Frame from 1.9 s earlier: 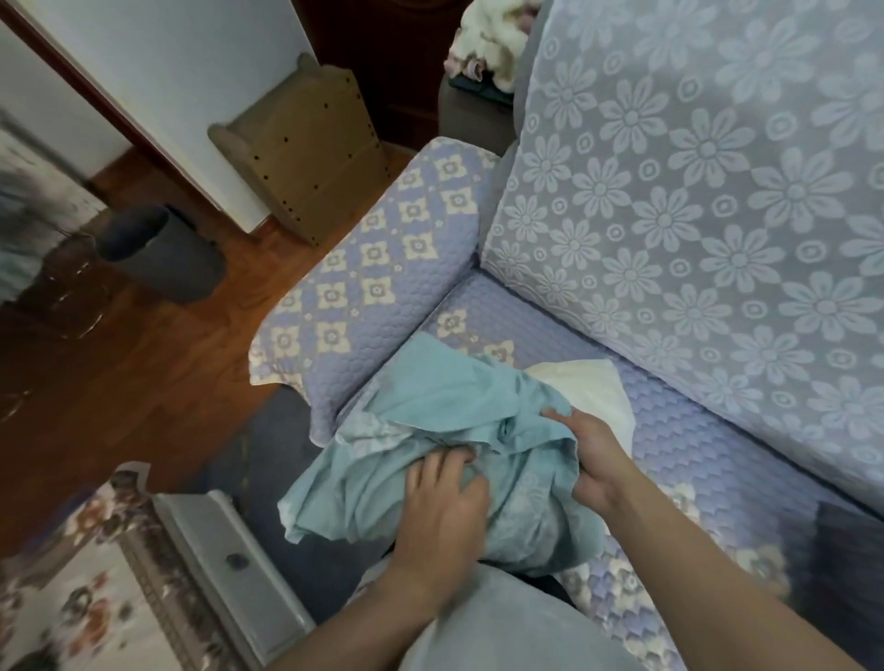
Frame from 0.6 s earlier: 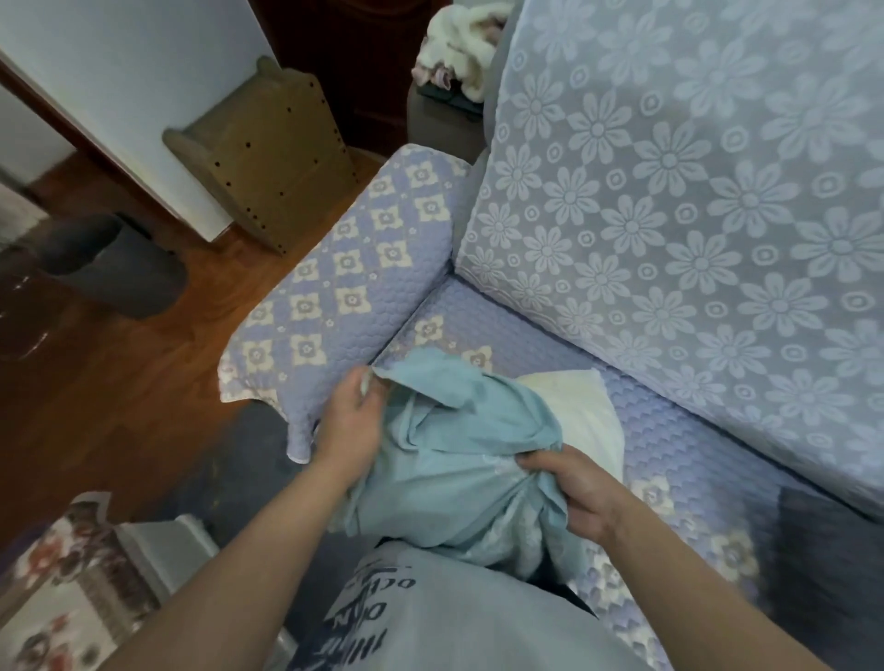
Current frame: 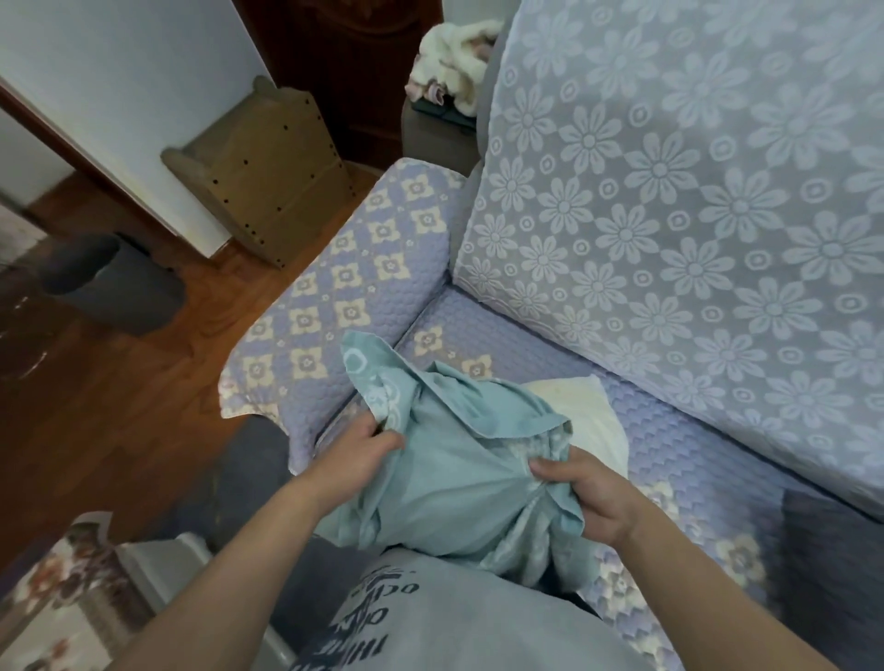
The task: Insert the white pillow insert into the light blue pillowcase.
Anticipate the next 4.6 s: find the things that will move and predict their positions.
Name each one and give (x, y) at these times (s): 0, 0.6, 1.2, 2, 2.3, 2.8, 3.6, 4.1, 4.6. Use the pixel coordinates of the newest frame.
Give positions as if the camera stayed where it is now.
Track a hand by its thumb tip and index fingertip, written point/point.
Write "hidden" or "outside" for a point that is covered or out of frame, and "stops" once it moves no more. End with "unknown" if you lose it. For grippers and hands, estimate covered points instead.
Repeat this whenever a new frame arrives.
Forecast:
light blue pillowcase: (456, 470) (481, 484) (487, 492) (547, 522) (551, 515) (496, 402) (554, 469) (558, 459) (546, 462)
white pillow insert: (586, 418) (600, 423) (620, 424) (612, 373) (641, 377) (760, 415) (648, 491) (689, 482) (700, 526)
left hand: (406, 437)/(418, 417) (505, 502)/(493, 453) (466, 463)/(474, 439) (541, 490)/(536, 501) (520, 499)/(515, 503) (397, 340)/(383, 345) (471, 439)/(468, 415) (506, 450)/(490, 425) (492, 537)/(495, 535)
right hand: (518, 465)/(497, 450) (520, 446)/(487, 460) (524, 462)/(501, 466) (630, 392)/(598, 424) (672, 376)/(670, 401) (637, 532)/(618, 516) (712, 467)/(717, 497) (626, 511)/(611, 510) (601, 592)/(598, 598)

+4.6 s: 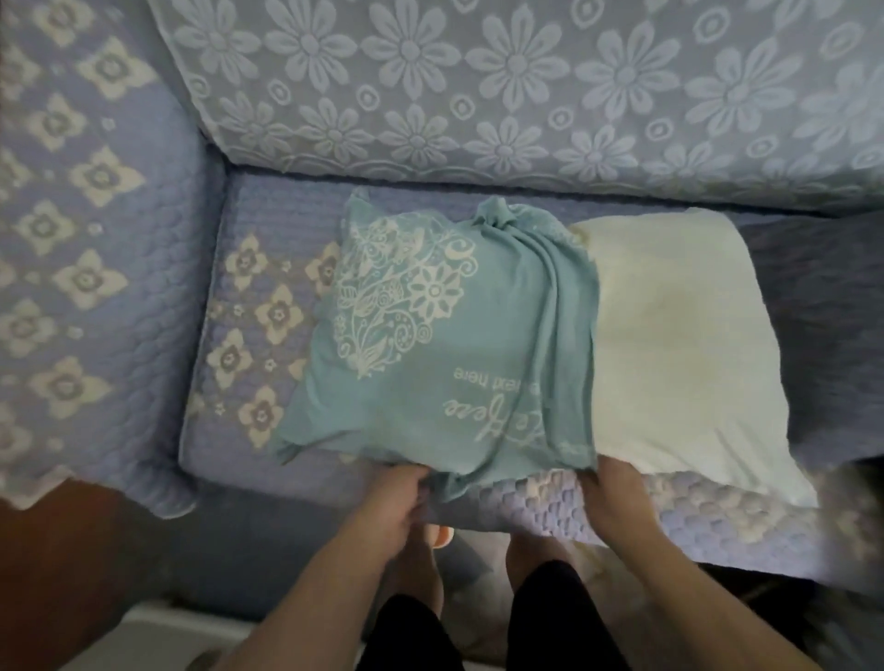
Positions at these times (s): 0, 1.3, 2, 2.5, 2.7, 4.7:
light blue pillowcase: (456, 346) (513, 388) (362, 362) (395, 393) (407, 382) (191, 448)
white pillow insert: (677, 346) (732, 361) (579, 371) (579, 371) (579, 371) (317, 617)
left hand: (429, 472)/(430, 469) (436, 389)/(433, 392) (231, 251)/(211, 265) (312, 344)/(311, 307) (335, 329)/(331, 306) (216, 507)/(180, 500)
right hand: (576, 461)/(575, 466) (659, 424)/(639, 419) (537, 495)/(558, 488) (509, 344)/(530, 333) (456, 231)/(465, 239) (285, 486)/(289, 417)

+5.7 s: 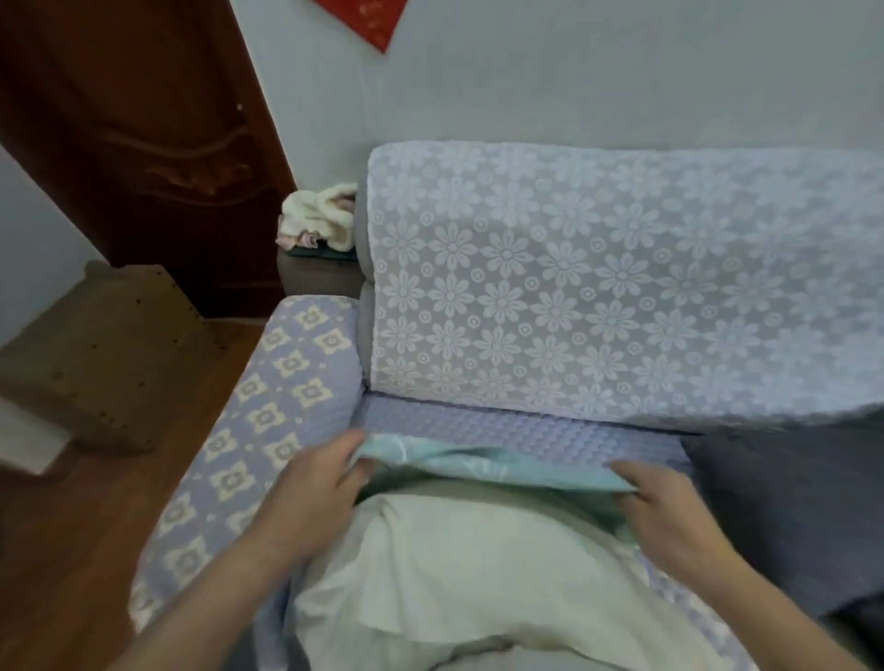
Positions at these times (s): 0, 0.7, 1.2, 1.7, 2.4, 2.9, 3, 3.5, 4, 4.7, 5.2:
light blue pillowcase: (490, 468) (551, 206) (536, 528) (536, 568) (554, 448) (504, 497) (517, 488) (519, 503) (511, 491) (499, 468) (452, 475)
white pillow insert: (497, 574) (589, 451) (620, 623) outside (574, 541) (628, 501) (639, 531) (642, 557) (600, 510) (574, 534) (554, 546)
left hand: (375, 454)/(372, 461) (380, 144)/(380, 154) (372, 582)/(376, 601) (447, 607)/(433, 652) (454, 454)/(466, 457) (605, 348)/(593, 341) (610, 471)/(590, 443) (598, 551)/(587, 533) (585, 588)/(588, 563) (612, 507)/(624, 472) (527, 535)/(546, 541)
right hand: (618, 501)/(604, 510) (824, 155)/(782, 146) (714, 594)/(718, 586) (693, 619)/(696, 613) (629, 466)/(621, 488) (703, 617)/(686, 624) outside (653, 526)/(688, 523) (603, 506)/(624, 479) (580, 571)/(561, 524) (559, 501)/(559, 501)

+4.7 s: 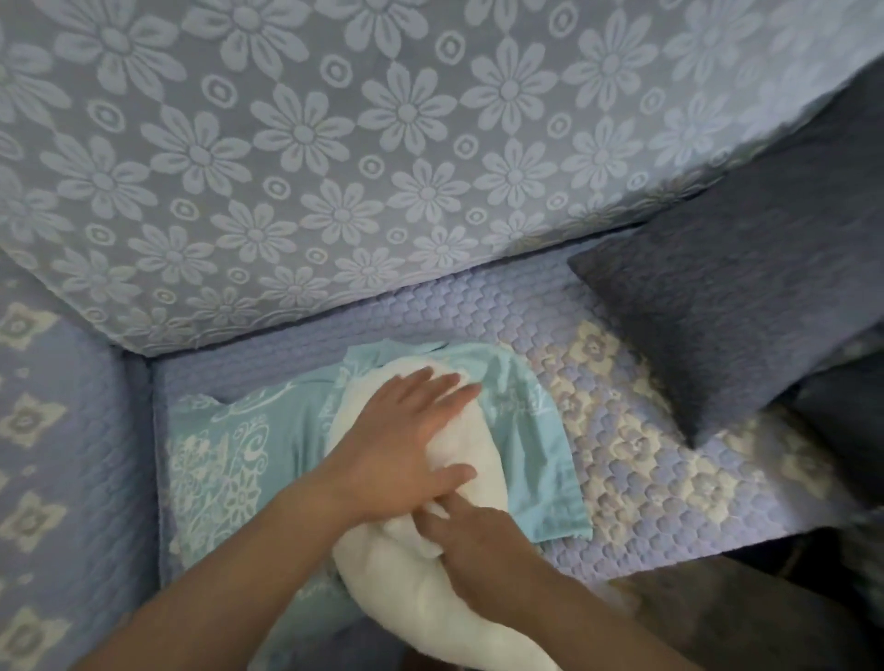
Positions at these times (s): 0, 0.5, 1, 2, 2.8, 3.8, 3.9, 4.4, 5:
light blue pillowcase: (283, 463) (260, 464) (262, 458) (336, 486) (360, 484) (371, 484) (376, 482) (386, 467) (402, 486)
white pillow insert: (421, 512) (399, 539) (394, 537) (491, 525) (481, 486) (515, 454) (506, 453) (575, 464) (529, 442)
left hand: (459, 460)/(474, 388) (351, 550)/(393, 525) (338, 522)/(369, 480) (529, 605)/(516, 503) (568, 615)/(566, 539) (500, 581)/(534, 530) (482, 587)/(514, 519) (540, 532)/(560, 514) (515, 500)/(497, 492)
right hand: (446, 549)/(404, 499) (421, 428)/(426, 420) (518, 390)/(514, 370) (554, 444)/(556, 466) (589, 498)/(590, 494) (613, 480)/(623, 498) (582, 491)/(595, 519) (630, 507)/(632, 508) (520, 511)/(538, 542)

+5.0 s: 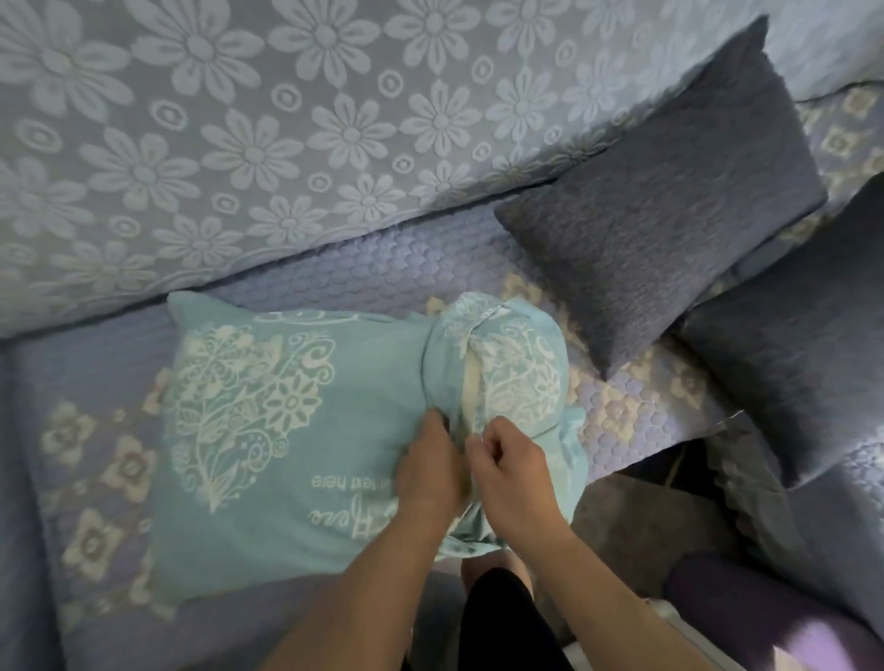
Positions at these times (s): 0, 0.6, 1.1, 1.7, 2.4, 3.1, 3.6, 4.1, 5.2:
light blue pillowcase: (352, 436) (355, 430) (397, 432) (511, 383) hidden (162, 612) (277, 500) (305, 431) (320, 408)
left hand: (463, 437)/(446, 433) (482, 441)/(464, 465) (492, 306)/(476, 294) (362, 84)/(371, 122) unknown
right hand: (473, 440)/(493, 463) (480, 424)/(483, 419) (567, 480)/(567, 490) (697, 453)/(664, 439) unknown

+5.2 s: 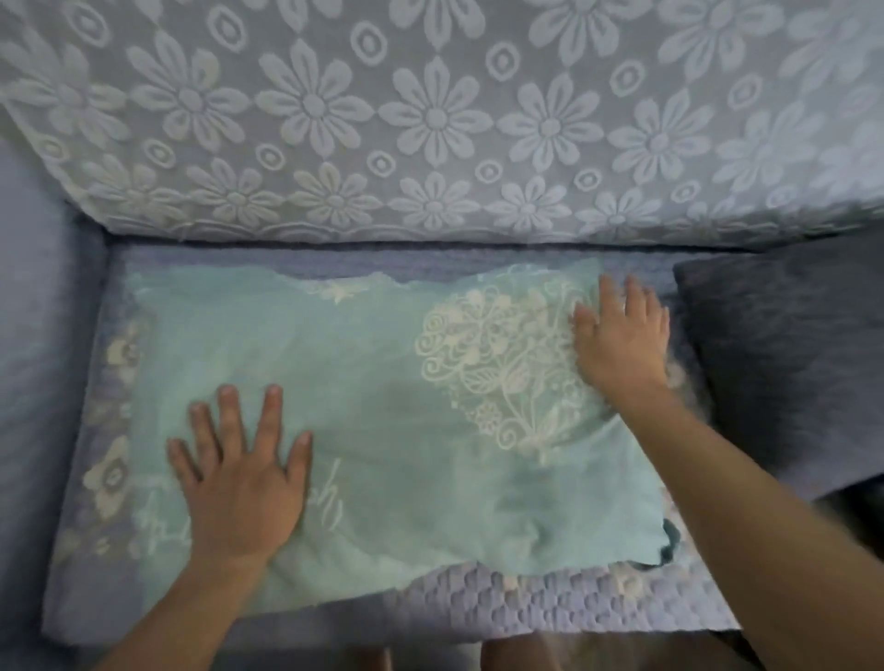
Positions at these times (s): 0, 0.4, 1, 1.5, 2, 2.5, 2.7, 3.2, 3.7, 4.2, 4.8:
light blue pillowcase: (401, 429) (406, 439) (382, 450) (392, 432) (378, 438) (462, 471) outside outside outside outside outside
dark gray cushion: (794, 353) (794, 353) (794, 353) (794, 353) (794, 353) (794, 353) (794, 353) (794, 353) (794, 353) (794, 353) (785, 323)
left hand: (300, 443)/(267, 399) (167, 553)/(196, 552) (333, 450)/(316, 393) (345, 401)/(326, 355) (231, 393)/(175, 363) (240, 360)/(241, 371) (666, 201)/(578, 238) outside outside outside outside
right hand: (585, 310)/(608, 284) (625, 499)/(591, 501) (458, 423)/(491, 373) (534, 381)/(563, 352) (592, 375)/(646, 356) (842, 473)/(807, 486) outside unknown

